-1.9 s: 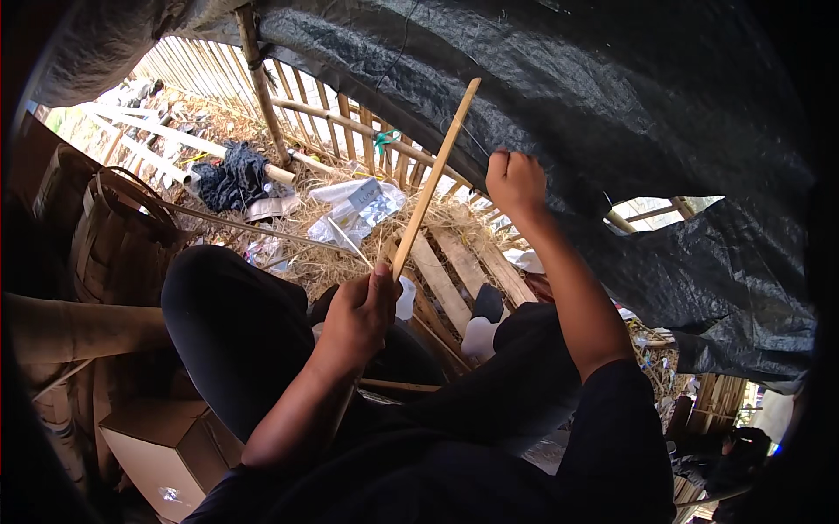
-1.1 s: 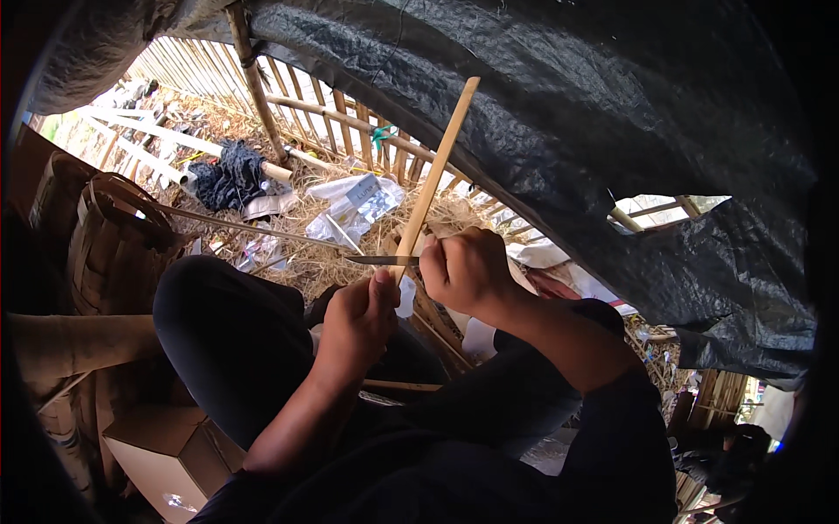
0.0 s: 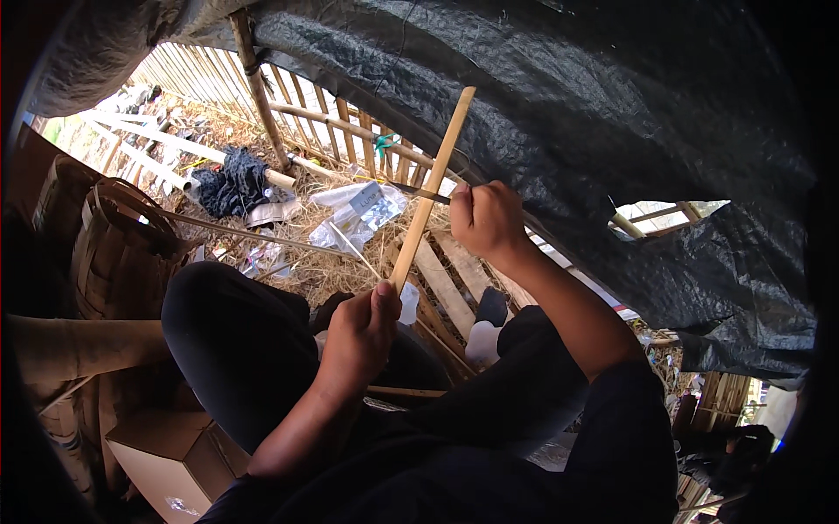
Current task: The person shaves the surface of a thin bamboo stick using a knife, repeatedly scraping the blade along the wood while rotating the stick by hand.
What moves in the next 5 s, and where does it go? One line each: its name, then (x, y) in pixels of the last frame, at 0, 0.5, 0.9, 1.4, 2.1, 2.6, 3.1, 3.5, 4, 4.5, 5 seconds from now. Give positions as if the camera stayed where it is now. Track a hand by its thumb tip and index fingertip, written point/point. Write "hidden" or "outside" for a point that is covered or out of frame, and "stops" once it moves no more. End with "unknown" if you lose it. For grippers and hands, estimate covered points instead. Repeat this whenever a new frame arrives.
thin bamboo stick: (401, 269) (414, 266) (401, 267) (408, 274) (396, 261) (398, 270) (407, 276) (406, 274) (407, 278) (413, 285) (411, 278)
knife with pink handle: (437, 198) (482, 193) (415, 251) (484, 165) (436, 196) (423, 214) (472, 156) (516, 114) (479, 158) (457, 201) (443, 211)
left hand: (387, 278)/(391, 322) (398, 275)/(405, 319) (385, 280)/(391, 311) (389, 286)/(392, 324) (380, 270)/(384, 319) (381, 277)/(391, 324) (390, 280)/(399, 328) (391, 284)/(401, 331) (414, 294)/(407, 316) (422, 291)/(434, 303) (413, 258)/(419, 292)
right hand: (468, 178)/(475, 199) (494, 175)/(500, 207) (440, 218)/(455, 240) (486, 159)/(493, 186) (456, 182)/(467, 208) (453, 195)/(467, 220) (490, 148)/(497, 174) (531, 124)/(534, 149) (487, 154)/(496, 183) (475, 199)/(454, 176) (449, 222)/(455, 198)

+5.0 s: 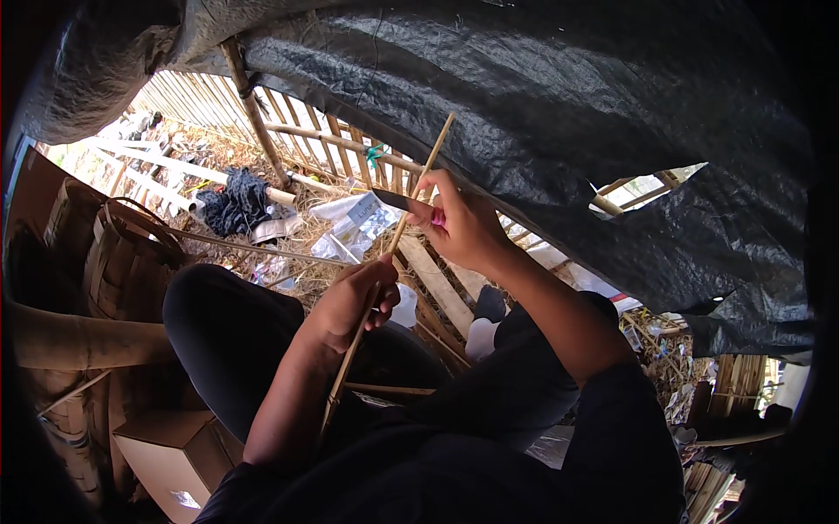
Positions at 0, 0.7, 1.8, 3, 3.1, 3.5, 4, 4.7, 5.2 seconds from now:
thin bamboo stick: (384, 269) (384, 267) (385, 273) (371, 270) (373, 273) (386, 280) (361, 286) (309, 273) (353, 258)
knife with pink handle: (409, 206) (399, 236) (472, 139) (388, 239) (389, 242) (408, 255) (437, 180) (378, 109) (401, 141)
left hand: (384, 250)/(392, 281) (374, 253)/(384, 287) (377, 262)/(387, 302) (365, 260)/(384, 285) (369, 264)/(388, 286) (381, 265)/(393, 288) (366, 257)/(378, 289) (292, 244)/(318, 291) (349, 266)/(357, 303)
right hand: (416, 215)/(419, 193) (415, 213)/(429, 232) (472, 144)/(481, 165) (395, 268)/(380, 268) (398, 275)/(382, 281) (414, 274)/(394, 282) (438, 186)/(415, 201) (401, 129)/(394, 140) (399, 150)/(425, 173)

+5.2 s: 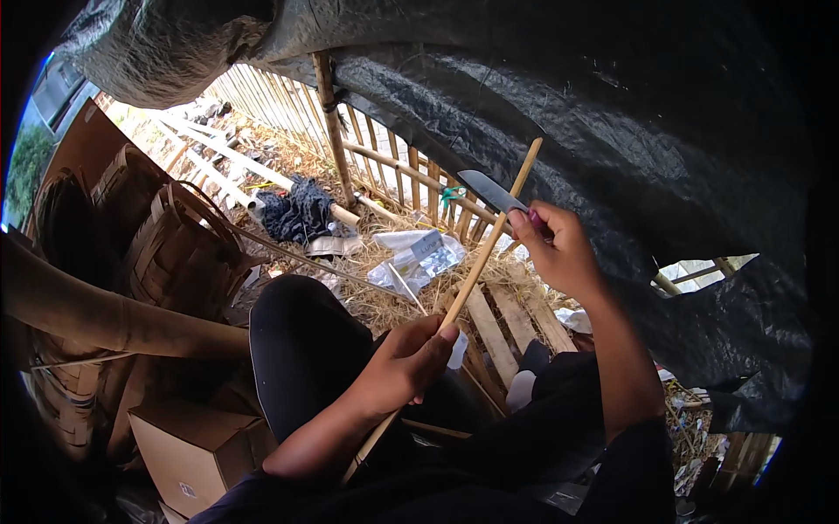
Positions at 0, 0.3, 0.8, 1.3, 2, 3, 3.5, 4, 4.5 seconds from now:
thin bamboo stick: (454, 312) (478, 309) (464, 339) (416, 363) (428, 370) (459, 319) (444, 321) stops
knife with pink handle: (509, 204) (520, 209) (504, 225) (489, 234) (516, 234) (509, 203) (484, 242) (505, 217) (476, 245)
left hand: (451, 320)/(447, 354) (466, 320)/(470, 355) (474, 309)/(474, 345) (443, 301)/(452, 326) (442, 317)/(456, 342) (444, 330)/(447, 366) (431, 325)/(437, 360) stops
right hand: (509, 214)/(523, 238) (521, 223)/(534, 245) (508, 235)/(524, 259) (494, 243)/(510, 255) (513, 243)/(516, 266) (515, 205)/(533, 242) (495, 245)/(517, 279) (506, 232)/(526, 271) (493, 245)/(515, 282)

